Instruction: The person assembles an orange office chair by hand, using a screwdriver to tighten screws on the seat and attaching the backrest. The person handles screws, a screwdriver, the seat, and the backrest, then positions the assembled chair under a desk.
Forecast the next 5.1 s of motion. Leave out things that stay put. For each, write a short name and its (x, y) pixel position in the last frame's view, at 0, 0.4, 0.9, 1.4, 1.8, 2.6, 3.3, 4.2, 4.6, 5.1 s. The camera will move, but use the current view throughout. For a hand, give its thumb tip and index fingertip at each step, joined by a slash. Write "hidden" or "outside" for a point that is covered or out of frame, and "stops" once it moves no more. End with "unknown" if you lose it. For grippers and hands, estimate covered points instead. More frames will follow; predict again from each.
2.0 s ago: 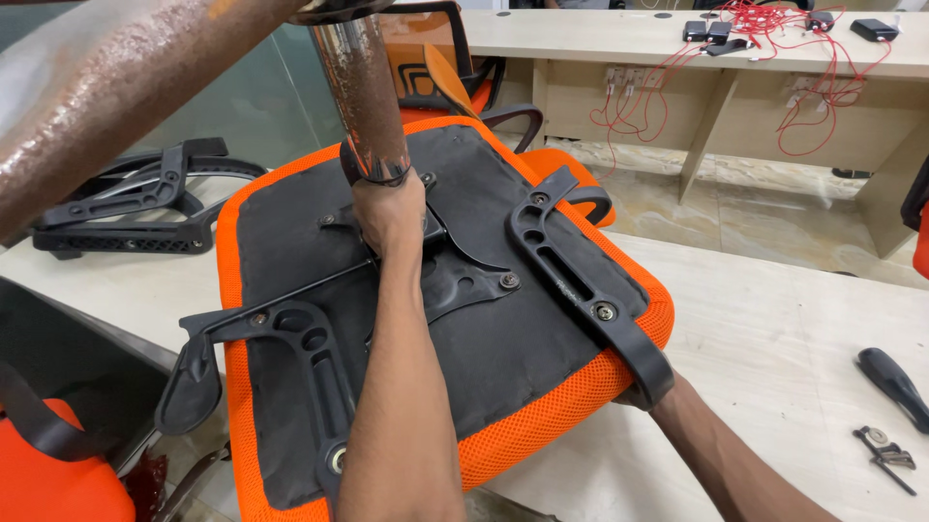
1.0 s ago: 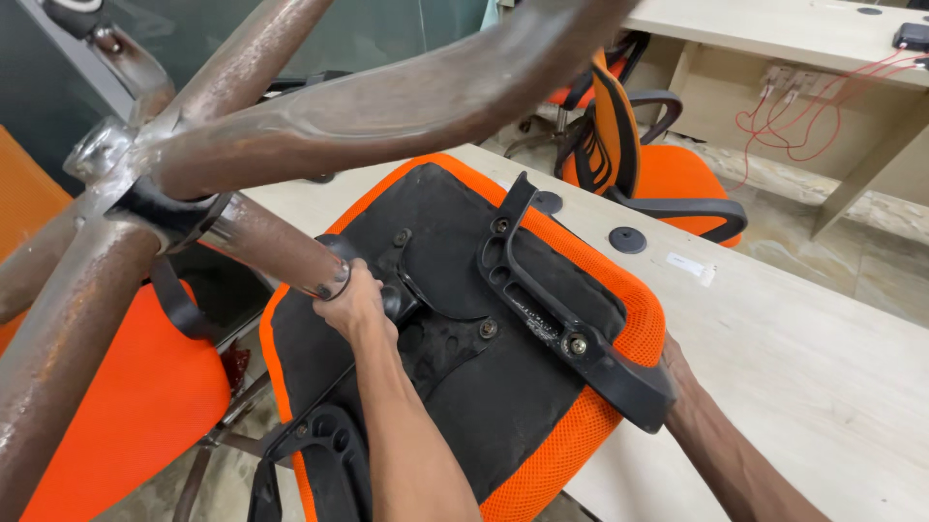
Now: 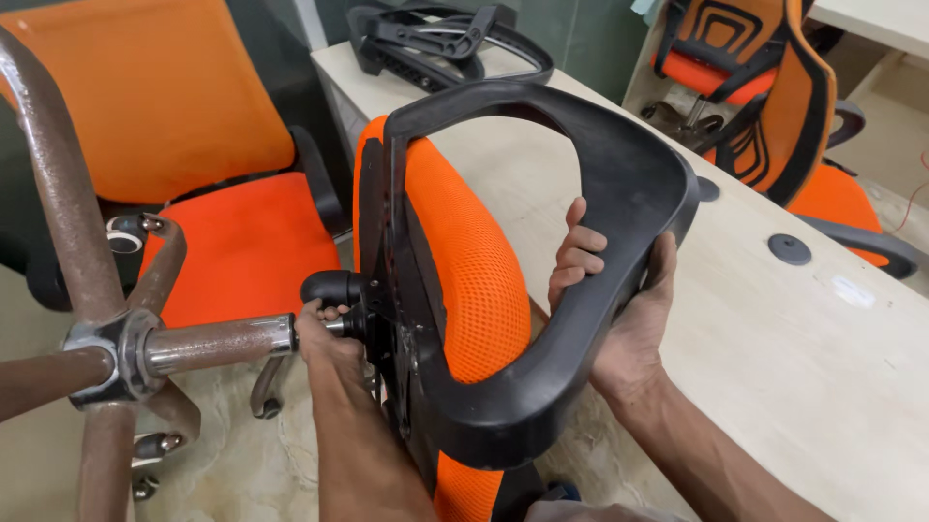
orange office chair seat with armrests and wheeled base: (457, 297) (260, 359) (196, 421) (189, 444) (262, 472) (278, 451) (246, 469) (300, 449) (301, 445) (282, 474)
left hand: (317, 303)/(318, 315) (222, 364)/(230, 372) (208, 384)/(227, 381) (179, 396)/(216, 379) (185, 295)/(232, 325) (185, 379)/(241, 385) (85, 505)/(161, 487) (135, 493)/(156, 505) outside outside
right hand: (668, 231)/(581, 203) (308, 236)/(236, 235) (133, 322)/(85, 328) (146, 340)/(121, 360) (197, 366)/(180, 387) (288, 419)/(290, 424) (453, 404)/(474, 401) (466, 416)/(476, 415) (460, 434)/(480, 424) (446, 455)/(464, 444)

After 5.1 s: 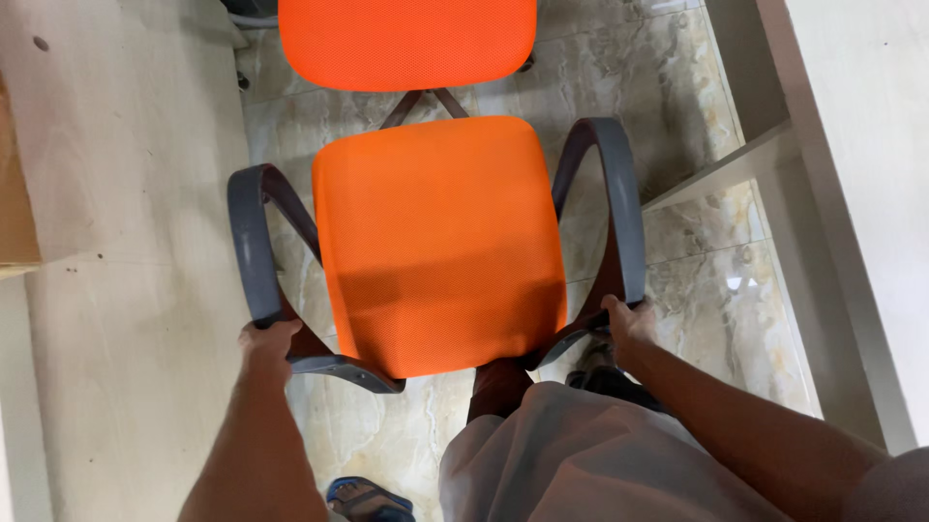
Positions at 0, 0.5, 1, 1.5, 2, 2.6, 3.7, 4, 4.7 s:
orange office chair seat with armrests and wheeled base: (440, 244) (421, 252) (423, 240) (418, 260) (423, 250) (427, 266) (484, 235) (497, 226) (481, 231)
left hand: (294, 319)/(271, 326) (313, 336)/(255, 351) (429, 339)/(394, 332) (349, 352)/(316, 363) (314, 368)/(261, 384) (301, 351)/(276, 332) (370, 233)/(356, 214) (434, 238)/(422, 213) (369, 286)/(340, 276)
right hand: (603, 303)/(620, 299) (588, 279)/(596, 276) (575, 276)/(579, 275) (583, 290)/(591, 287) (595, 257)/(605, 261) (602, 343)/(620, 338) (608, 358)/(627, 354) (611, 352)/(623, 347) (605, 353)/(611, 352)

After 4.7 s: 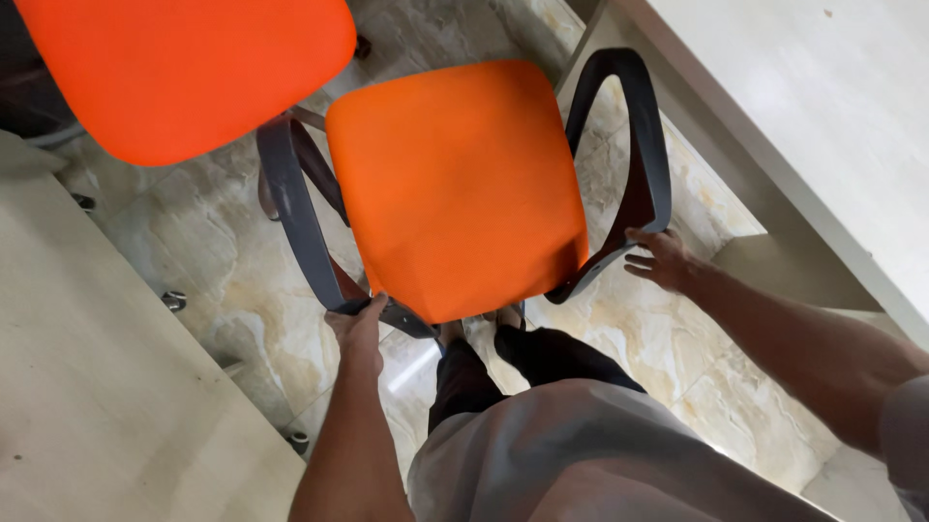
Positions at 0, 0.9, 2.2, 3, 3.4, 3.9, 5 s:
orange office chair seat with armrests and wheeled base: (457, 188) (464, 223) (458, 197) (457, 214) (480, 242) (478, 245) (461, 251)
left hand: (384, 298)/(350, 306) (307, 281)/(284, 291) (306, 258)/(280, 265) (300, 327)/(343, 319) (286, 290)/(345, 301) (287, 285)/(328, 295) (558, 250)/(529, 230)
right hand: (629, 235)/(632, 232) (643, 210)/(656, 205) (637, 193)/(667, 185) (642, 225)/(608, 224) (658, 216)/(623, 216) (643, 200)/(615, 206) (670, 199)/(647, 218)

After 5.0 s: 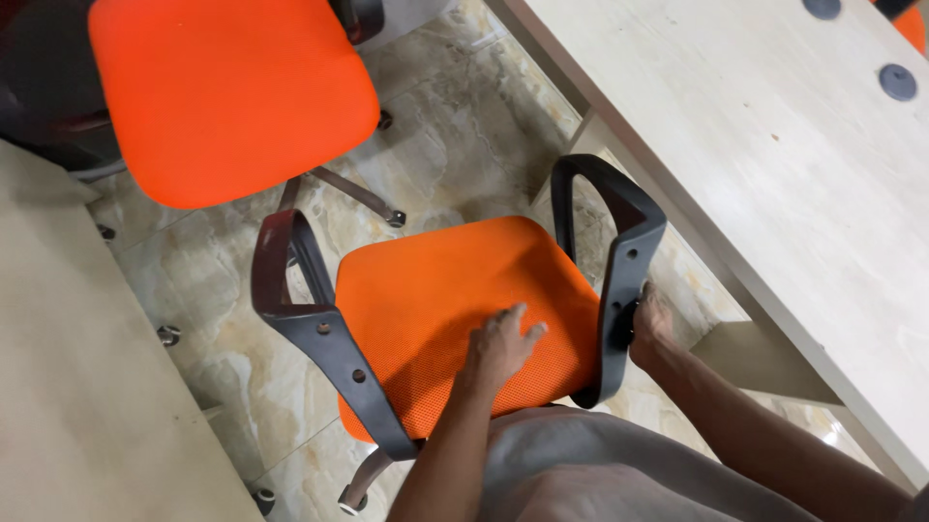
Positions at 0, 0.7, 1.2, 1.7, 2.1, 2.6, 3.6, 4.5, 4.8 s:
orange office chair seat with armrests and wheeled base: (457, 319) (448, 328) (455, 344) (464, 356) (466, 352) (502, 322) stops
left hand: (547, 325)/(521, 304) (617, 339)/(598, 323) (620, 415)/(607, 389) (637, 426)/(621, 391) (679, 405)/(661, 345) outside outside (887, 464)/(890, 413) outside/(921, 420)
right hand: (648, 281)/(629, 297) (637, 318)/(612, 330) (647, 352)/(619, 366) (694, 378)/(678, 377) outside outside outside outside outside

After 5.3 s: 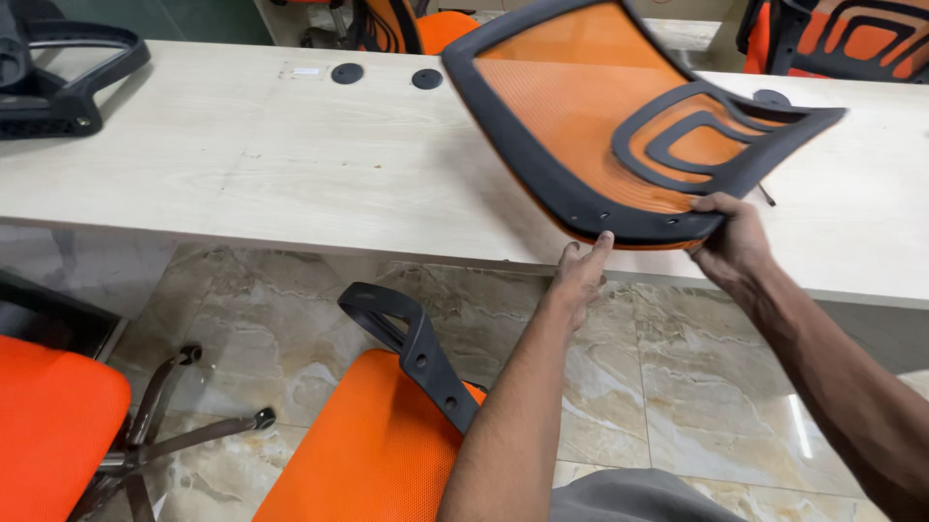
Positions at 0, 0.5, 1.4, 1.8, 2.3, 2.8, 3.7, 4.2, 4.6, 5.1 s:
orange mesh backrest with black frame: (624, 123) (413, 171) (347, 162) (362, 164) (365, 163) (370, 151) (370, 153) (363, 155) (367, 164) (354, 208)
bunch of dark screws: (736, 183) (736, 183) (736, 183) (736, 183) (736, 183) (708, 165) (637, 161) (619, 173) (605, 182) (586, 195)
left hand: (609, 236)/(573, 246) (440, 265)/(455, 269) (372, 281)/(373, 295) (410, 274)/(394, 307) (412, 261)/(394, 299) (414, 253)/(395, 293) (433, 241)/(390, 289) (424, 242)/(381, 294) (425, 245)/(386, 293) (376, 307)/(336, 332)
right hand: (699, 207)/(690, 188) (493, 219)/(486, 221) (480, 229)/(477, 213) (613, 232)/(615, 218) (708, 207)/(758, 174) (678, 183)/(687, 164) (633, 170)/(654, 146) (551, 175)/(550, 158) (542, 144)/(555, 133) (471, 170)/(468, 174)

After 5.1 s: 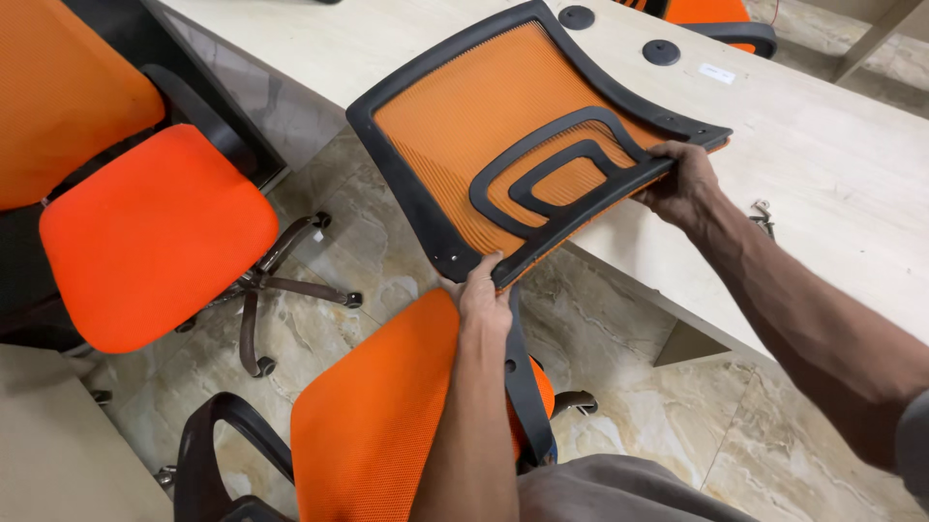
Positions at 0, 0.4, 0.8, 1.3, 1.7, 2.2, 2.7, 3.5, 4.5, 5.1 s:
orange mesh backrest with black frame: (515, 145) (410, 199) (306, 259) (236, 264) (238, 281) (260, 271) (281, 282) (276, 265) (296, 250) (278, 265)
left hand: (500, 252)/(449, 257) (379, 331)/(360, 321) (299, 374)/(306, 362) (241, 370)/(236, 364) (247, 377)/(236, 371) (262, 359)/(258, 355) (294, 383)/(292, 379) (314, 384)/(318, 384) (346, 385)/(342, 375) (352, 394)/(352, 378)
right hand: (656, 152)/(648, 154) (548, 238)/(559, 236) (416, 286)/(413, 278) (351, 295)/(350, 292) (348, 288)/(350, 296) (366, 293)/(364, 299) (390, 307)/(387, 309) (409, 334)/(405, 324) (427, 351)/(420, 336) (415, 368)/(412, 371)

